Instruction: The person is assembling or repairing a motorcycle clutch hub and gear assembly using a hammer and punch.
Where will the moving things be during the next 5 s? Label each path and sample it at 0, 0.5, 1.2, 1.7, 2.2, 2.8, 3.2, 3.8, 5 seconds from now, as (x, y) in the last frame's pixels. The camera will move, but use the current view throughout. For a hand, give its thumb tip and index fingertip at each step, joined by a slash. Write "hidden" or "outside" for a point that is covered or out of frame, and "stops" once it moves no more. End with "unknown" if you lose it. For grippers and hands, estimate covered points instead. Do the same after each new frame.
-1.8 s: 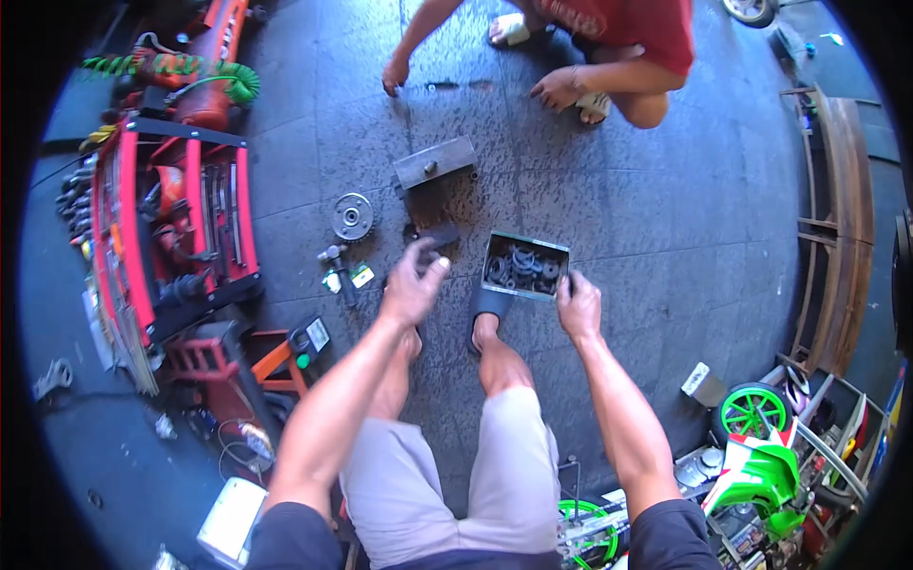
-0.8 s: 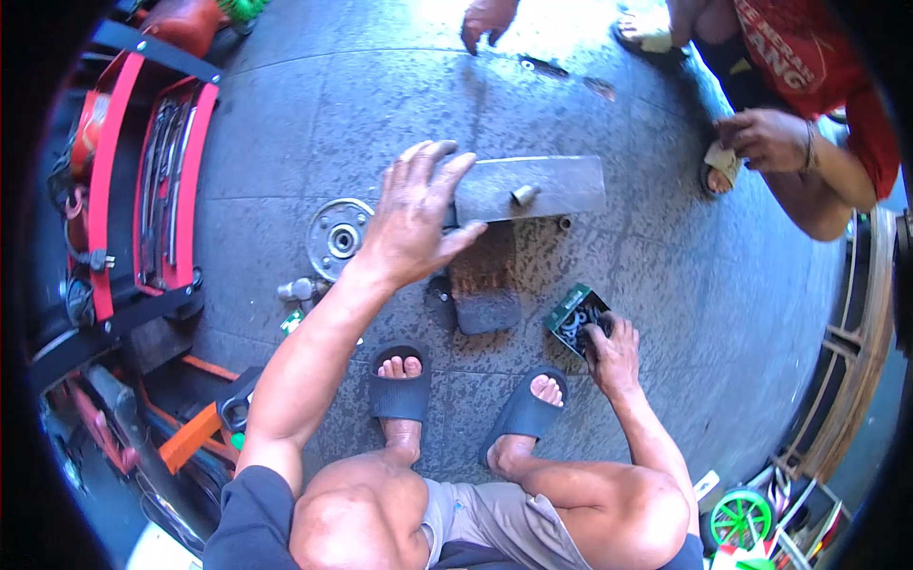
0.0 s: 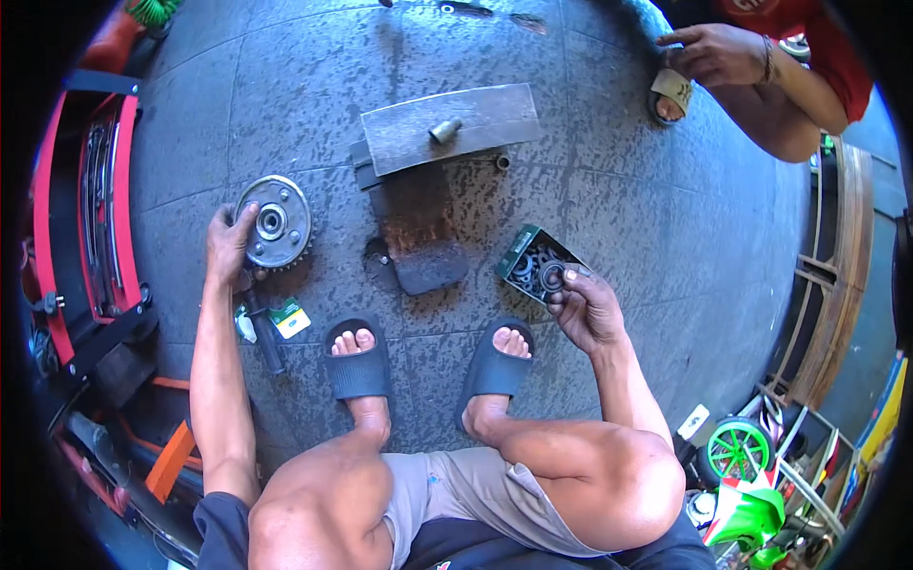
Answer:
round metal sprocket hub: (271, 221) (270, 256) (470, 259) (494, 264) stops
black rubber seal ring: (553, 276) (466, 326) (490, 300) (497, 271) stops
left hand: (253, 207)/(246, 213) (237, 239)/(234, 241) (438, 231)/(410, 228) (472, 246)/(446, 233) (458, 272)/(441, 237) (460, 273)/(443, 241) (460, 274)/(441, 238) (467, 273)/(444, 235) (468, 273)/(442, 234)
right hand: (563, 273)/(560, 268) (465, 325)/(482, 275) (489, 306)/(513, 265) (509, 277)/(513, 259) (485, 284)/(500, 251) (486, 284)/(498, 251) (487, 285)/(499, 250) (490, 284)/(498, 252) (493, 285)/(496, 273)

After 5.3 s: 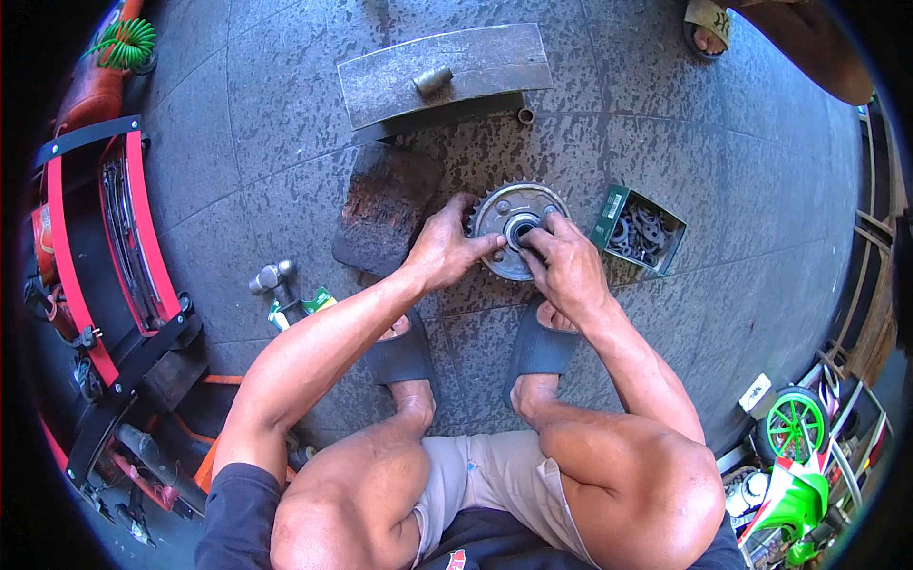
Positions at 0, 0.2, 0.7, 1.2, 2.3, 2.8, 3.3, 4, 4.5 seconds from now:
short steel bushing: (432, 80) (432, 80) (432, 80) (432, 80) (432, 80) (432, 80) (432, 80) (465, 78) (573, 154)
black rubber seal ring: (528, 237) (548, 250) (566, 297) (567, 283) hidden hidden hidden hidden hidden
left hand: (502, 241)/(473, 204) (497, 246)/(470, 206) (500, 247)/(514, 209) (500, 246)/(508, 210) (502, 250)/(511, 212) (495, 246)/(506, 206) (505, 249)/(510, 207) (517, 236)/(507, 195) (541, 180)/(525, 140)
right hand: (527, 253)/(529, 241) (542, 259)/(545, 244) (555, 288)/(562, 280) (553, 275)/(558, 266) (723, 302)/(714, 295) unknown

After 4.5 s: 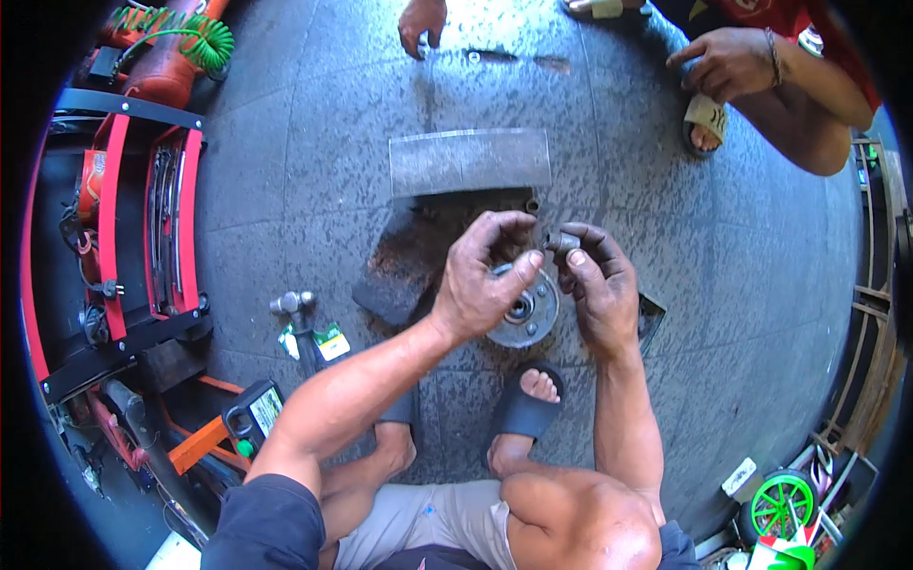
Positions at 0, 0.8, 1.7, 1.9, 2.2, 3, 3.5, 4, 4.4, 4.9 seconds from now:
short steel bushing: (562, 242) (540, 320) (534, 315) (560, 274) (562, 249) (570, 256) stops
black rubber seal ring: (522, 242) (518, 306) (506, 304) (511, 305) (508, 305) (509, 305) (509, 306) (504, 308) (506, 308) (483, 314)
black rubber seal ring: hidden hidden hidden hidden hidden hidden hidden hidden (610, 314) (524, 313)
left hand: (535, 262)/(528, 228) (513, 324)/(519, 292) (500, 322)/(507, 294) (503, 320)/(512, 293) (501, 321)/(509, 293) (502, 321)/(511, 293) (502, 324)/(511, 293) (501, 324)/(511, 292) (502, 326)/(510, 294) (482, 330)/(482, 298)
right hand: (573, 254)/(564, 232) (539, 330)/(547, 314) (532, 324)/(543, 308) (554, 281)/(566, 267) (554, 249)/(568, 244) (551, 327)/(557, 312) (622, 317)/(632, 298) (601, 328)/(614, 304) (606, 329)/(621, 305) (528, 336)/(541, 304)

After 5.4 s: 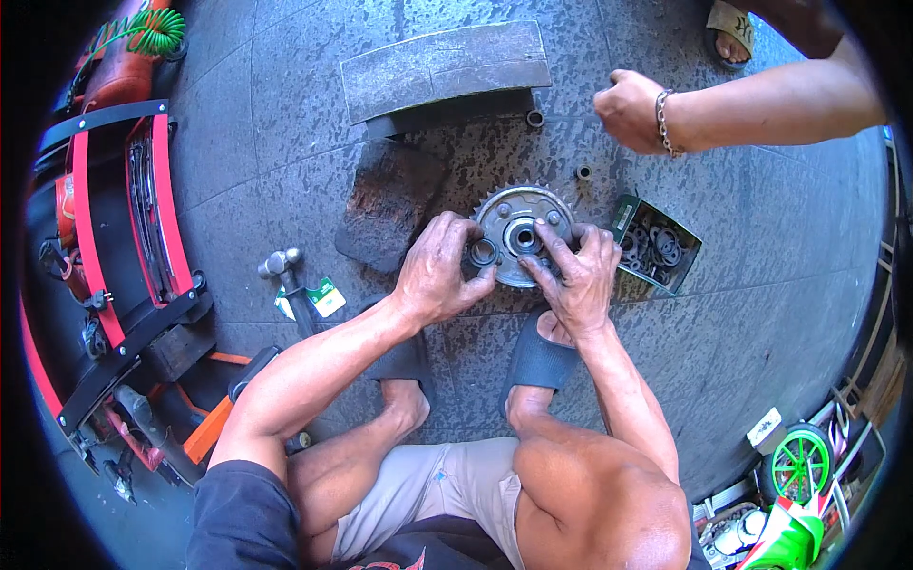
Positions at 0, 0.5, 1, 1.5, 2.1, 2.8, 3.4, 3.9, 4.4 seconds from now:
black rubber seal ring: (482, 252) (493, 268) (511, 270) (493, 256) (492, 251) (493, 256) (486, 253) (514, 258) (522, 263)
black rubber seal ring: (542, 254) (572, 274) (552, 285) (536, 248) (533, 244) (532, 244) (525, 243) (650, 280) (651, 269)
left hand: (484, 269)/(476, 231) (493, 285)/(486, 248) (511, 290)/(506, 246) (500, 276)/(480, 230) (496, 272)/(474, 226) (491, 277)/(476, 223) (488, 274)/(480, 222) (516, 276)/(514, 233) (498, 248)/(540, 256)
right hand: (529, 264)/(541, 224) (550, 281)/(563, 248) (535, 287)/(536, 269) (532, 262)/(541, 228) (530, 262)/(538, 221) (527, 261)/(536, 224) (520, 262)/(534, 222) (632, 281)/(651, 262) (640, 278)/(657, 263)

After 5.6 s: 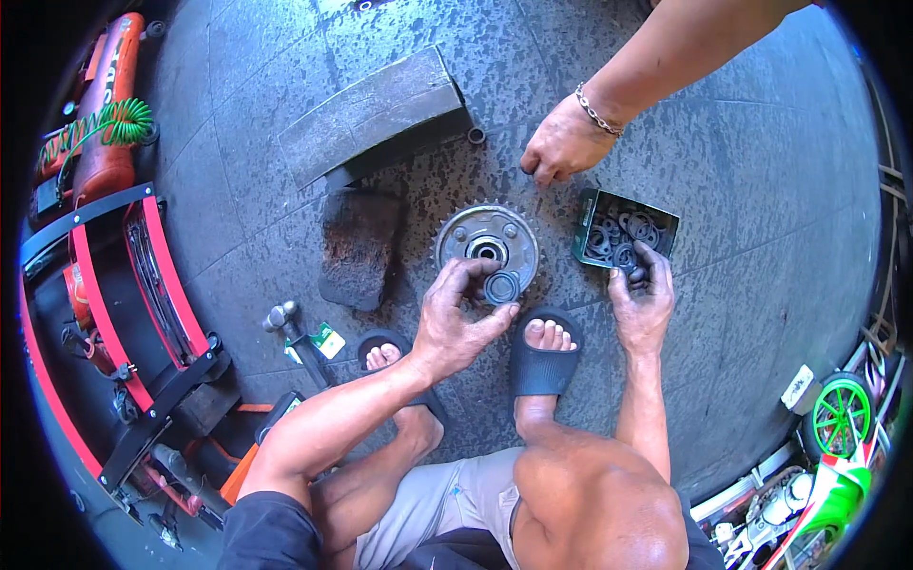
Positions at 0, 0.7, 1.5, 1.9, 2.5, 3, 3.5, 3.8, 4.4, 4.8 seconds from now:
black rubber seal ring: (501, 288) (487, 295) hidden hidden hidden (564, 287) (579, 285) (603, 276) (607, 283) (625, 308)
black rubber seal ring: hidden hidden hidden hidden hidden hidden (627, 253) (637, 274) (649, 284) (646, 296)
left hand: (507, 311)/(496, 268) (492, 316)/(495, 274) (558, 311)/(576, 249) (556, 314)/(576, 250) (560, 315)/(576, 254) (566, 309)/(554, 259) (581, 281)/(577, 263) (587, 259)/(616, 280) (603, 283)/(613, 274) (627, 344)/(620, 272)
right hand: (617, 276)/(637, 246) (622, 242)/(635, 241) (637, 248)/(650, 241) (634, 256)/(637, 242) (632, 265)/(618, 253) (620, 262)/(608, 248) (635, 255)/(640, 249) (656, 272)/(648, 275) (667, 292)/(657, 285) (660, 311)/(647, 298)

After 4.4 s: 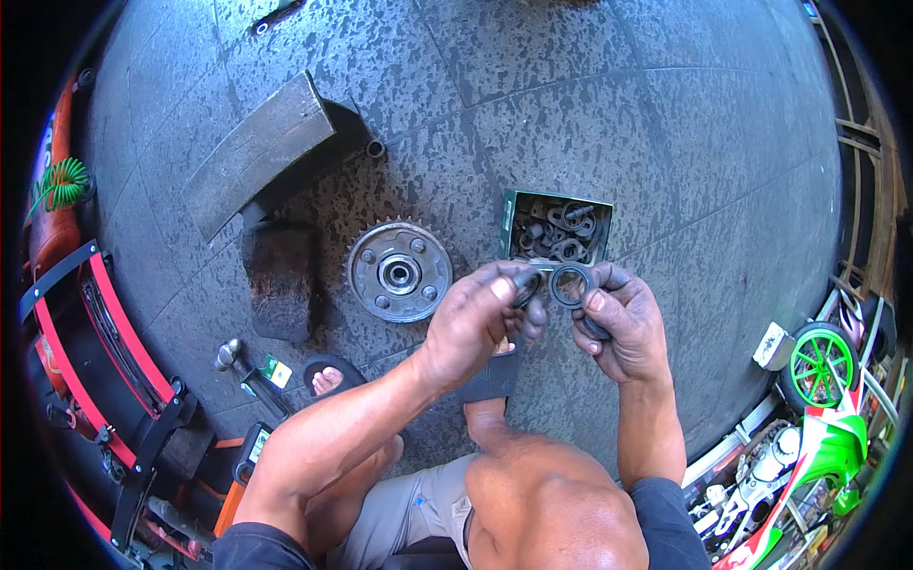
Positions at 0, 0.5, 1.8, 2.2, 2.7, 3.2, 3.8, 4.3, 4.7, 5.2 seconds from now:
black rubber seal ring: (525, 288) (546, 314) (516, 307) (520, 313) (525, 314) (383, 334) (362, 298) (414, 324) hidden hidden
black rubber seal ring: (571, 285) (568, 298) (564, 318) (564, 319) (566, 317) (436, 289) (412, 269) (438, 334) hidden hidden
left hand: (517, 292)/(533, 275) (554, 350)/(535, 277) (528, 348)/(497, 277) (527, 353)/(500, 280) (530, 354)/(506, 282) (383, 329)/(382, 317) (394, 285)/(355, 274) (401, 317)/(398, 305) (423, 324)/(414, 305) (307, 397)/(292, 386)
right hand: (590, 294)/(582, 283) (583, 315)/(572, 299) (588, 334)/(574, 316) (588, 336)/(571, 318) (590, 331)/(571, 314) (455, 289)/(462, 280) (427, 268)/(443, 266) (430, 358)/(423, 296) (538, 245)/(554, 206) (548, 253)/(561, 217)

